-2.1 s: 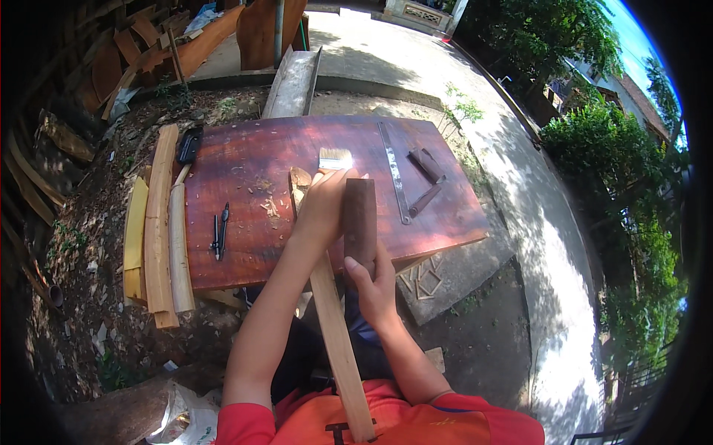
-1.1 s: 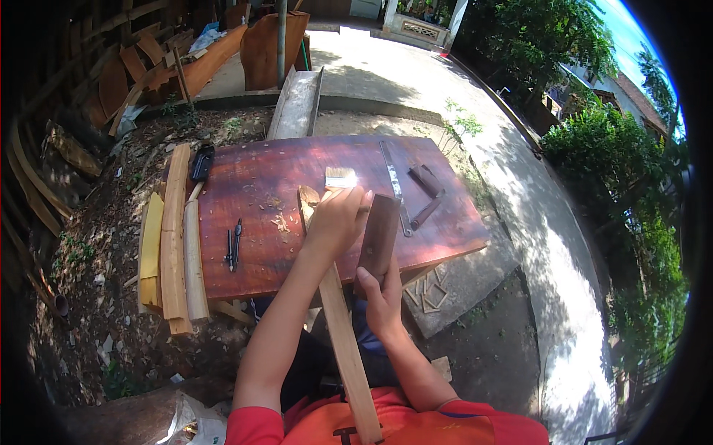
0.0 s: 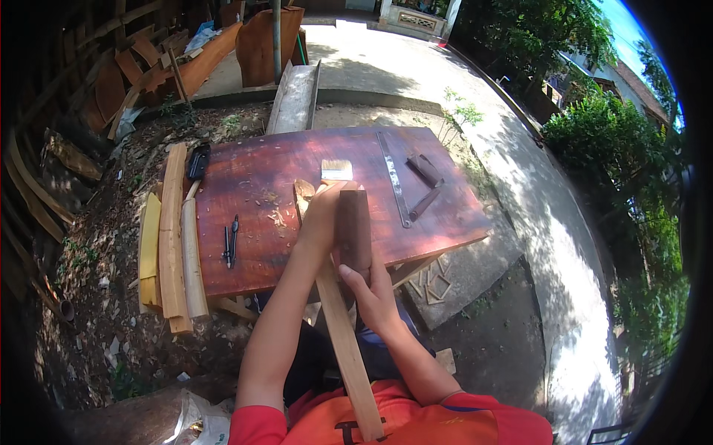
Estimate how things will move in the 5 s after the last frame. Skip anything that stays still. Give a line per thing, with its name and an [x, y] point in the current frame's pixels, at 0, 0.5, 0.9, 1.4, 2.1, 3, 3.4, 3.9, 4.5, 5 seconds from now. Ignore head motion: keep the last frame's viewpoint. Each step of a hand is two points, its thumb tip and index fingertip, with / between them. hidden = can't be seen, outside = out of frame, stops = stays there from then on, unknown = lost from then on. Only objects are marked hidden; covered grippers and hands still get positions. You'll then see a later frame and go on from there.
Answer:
dark wooden mallet: [354, 234] [356, 235] [370, 231] [394, 231] [395, 227] [421, 214] [371, 221] [389, 221] [398, 219] [362, 228]
left hand: [361, 201]/[356, 199] [360, 199]/[354, 200] [359, 200]/[353, 198] [363, 192]/[354, 196] [363, 181]/[353, 189] [362, 183]/[357, 185] [359, 184]/[352, 184] [369, 188]/[360, 189] [364, 188]/[356, 190] [355, 200]/[350, 194]
right hand: [347, 267]/[353, 247] [347, 268]/[370, 235] [355, 272]/[374, 239] [375, 269]/[400, 233] [375, 259]/[400, 224] [407, 238]/[440, 201] [368, 248]/[381, 214] [387, 241]/[400, 214] [388, 248]/[409, 213] [360, 259]/[372, 229]

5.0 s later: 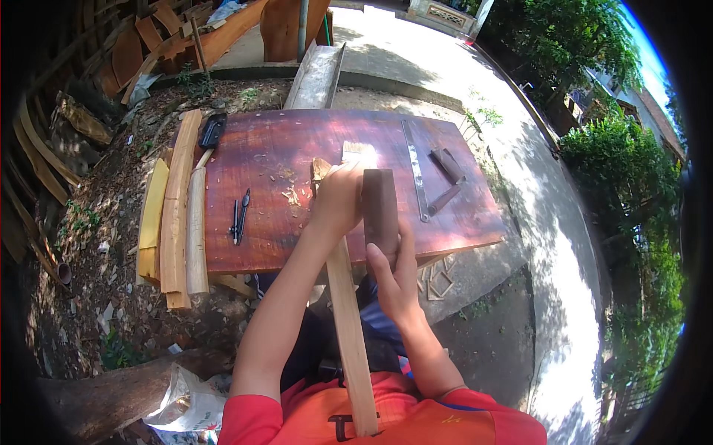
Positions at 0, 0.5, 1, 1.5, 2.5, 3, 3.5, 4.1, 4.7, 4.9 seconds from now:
dark wooden mallet: [380, 216] [407, 211] [384, 212] [382, 210] [388, 206] [389, 209] [397, 203] stops
left hand: [373, 186]/[370, 178] [374, 175]/[366, 177] [375, 184]/[372, 177] [373, 183]/[373, 177] [373, 180]/[369, 177] [374, 185]/[372, 181] [382, 175]/[377, 173] [387, 180]/[382, 162] [387, 175]/[379, 167] [388, 171]/[378, 167]
right hand: [374, 248]/[389, 218] [381, 244]/[422, 206] [377, 244]/[399, 210] [373, 242]/[394, 210] [380, 238]/[397, 210] [382, 240]/[395, 214] [390, 234]/[404, 208] [394, 235]/[404, 211] [396, 237]/[407, 212] [392, 236]/[410, 208]

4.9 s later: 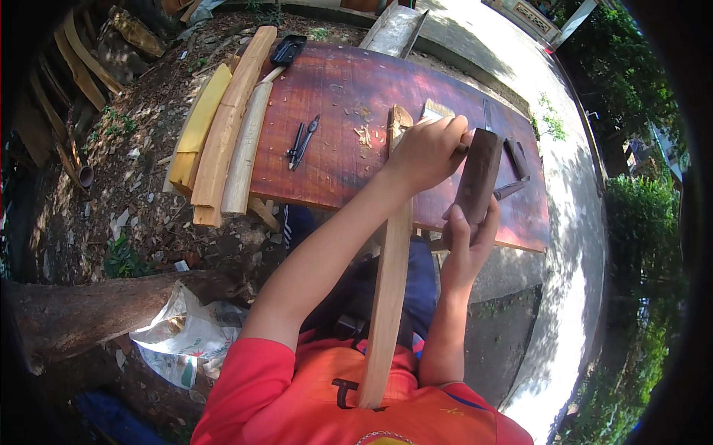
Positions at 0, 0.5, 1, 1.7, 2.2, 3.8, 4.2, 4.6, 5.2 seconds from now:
dark wooden mallet: [477, 180] [452, 182] [478, 192] [483, 198] [479, 195] [444, 183] [445, 187] [441, 186] [439, 188]
left hand: [472, 142]/[464, 135] [451, 132]/[444, 130] [456, 138]/[456, 129] [468, 146]/[458, 148] [466, 142]/[457, 141] [454, 144]/[455, 129] [458, 139]/[448, 135] [451, 148]/[448, 141] [451, 143]/[455, 126]
right hand: [460, 208]/[484, 186] [439, 212]/[470, 188] [447, 215]/[473, 200] [464, 221]/[480, 207] [461, 220]/[477, 203] [425, 211]/[440, 192] [436, 212]/[430, 193] [426, 216]/[423, 194] [424, 222]/[421, 200]

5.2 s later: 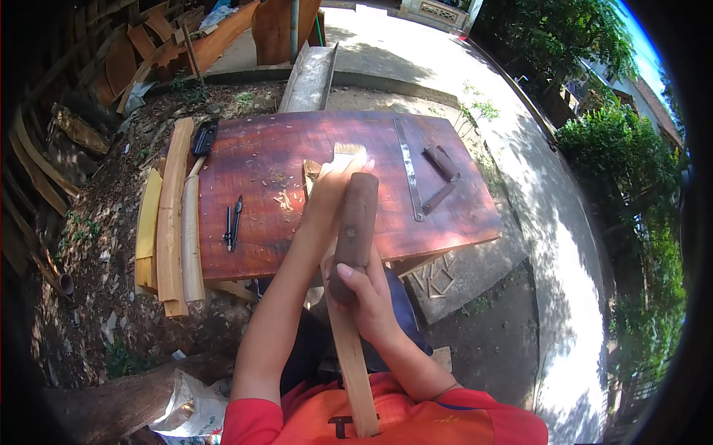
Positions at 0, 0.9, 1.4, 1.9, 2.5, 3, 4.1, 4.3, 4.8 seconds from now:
dark wooden mallet: [354, 230] [402, 218] [399, 224] [385, 230] [373, 223] [381, 218] [401, 217] [378, 218] [378, 228]
left hand: [365, 179]/[365, 161] [381, 169]/[371, 175] [372, 171]/[362, 177] [364, 173]/[361, 170] [362, 170]/[360, 168] [369, 167]/[362, 169] [372, 159]/[364, 166] [373, 170]/[363, 173] [378, 186]/[371, 186]
right hand: [348, 266]/[344, 245] [389, 248]/[397, 226] [374, 255]/[392, 232] [360, 261]/[384, 231] [361, 255]/[377, 238] [370, 247]/[379, 229] [381, 248]/[389, 223] [375, 249]/[380, 229] [369, 254]/[374, 243]

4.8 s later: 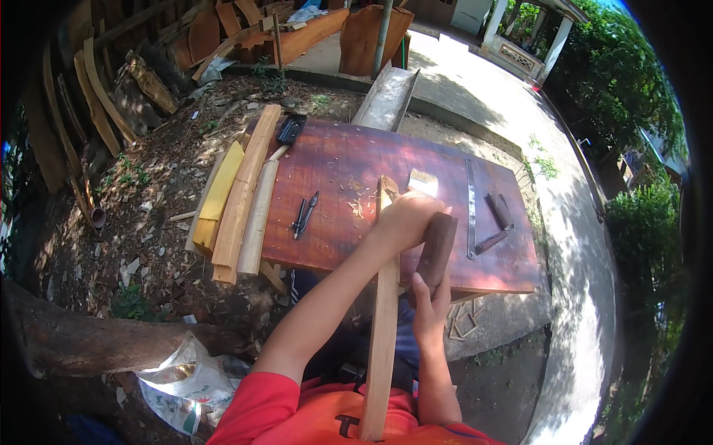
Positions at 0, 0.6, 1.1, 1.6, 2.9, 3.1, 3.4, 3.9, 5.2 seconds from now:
dark wooden mallet: [435, 254] [447, 257] [431, 261] [454, 258] [447, 246] [448, 246] [452, 250] [455, 254] [456, 248]
wood-handled chisel: [414, 207] [411, 209] [414, 202] [412, 207] [405, 205] [406, 207] [409, 204] [414, 204] [419, 223]
left hand: [443, 216]/[437, 214] [445, 210]/[433, 211] [448, 209]/[435, 212] [445, 209]/[430, 213] [437, 209]/[426, 209] [438, 208]/[431, 206] [443, 207]/[430, 209] [444, 211]/[433, 212] [454, 230]/[449, 226]
right hand: [421, 275]/[426, 267] [429, 278]/[435, 269] [418, 285]/[426, 277] [431, 276]/[449, 265] [428, 266]/[454, 251] [430, 267]/[451, 252] [430, 270]/[453, 255] [431, 270]/[454, 259] [444, 268]/[455, 255]

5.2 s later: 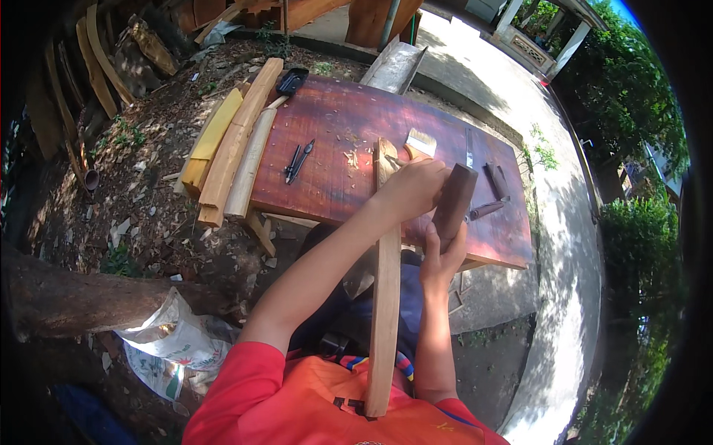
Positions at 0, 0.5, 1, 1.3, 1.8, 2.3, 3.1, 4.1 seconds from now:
dark wooden mallet: [451, 207] [454, 233] [463, 233] [456, 232] [440, 203] [448, 194] [421, 201] [457, 170]
wood-handled chisel: [416, 178] [419, 165] [423, 163] [421, 163] [406, 157] [410, 154] [396, 163] [408, 160]
left hand: [450, 189]/[445, 185] [461, 176]/[446, 168] [459, 165]/[448, 163] [456, 163]/[446, 162] [439, 155]/[429, 153] [435, 156]/[429, 156] [436, 161]/[430, 159] [435, 168]/[430, 165]
right hand: [437, 225]/[449, 215] [433, 248]/[444, 227] [444, 248]/[452, 227] [436, 248]/[445, 228] [429, 229]/[436, 212] [424, 221]/[433, 209] [412, 231]/[427, 210] [451, 184]/[442, 173]

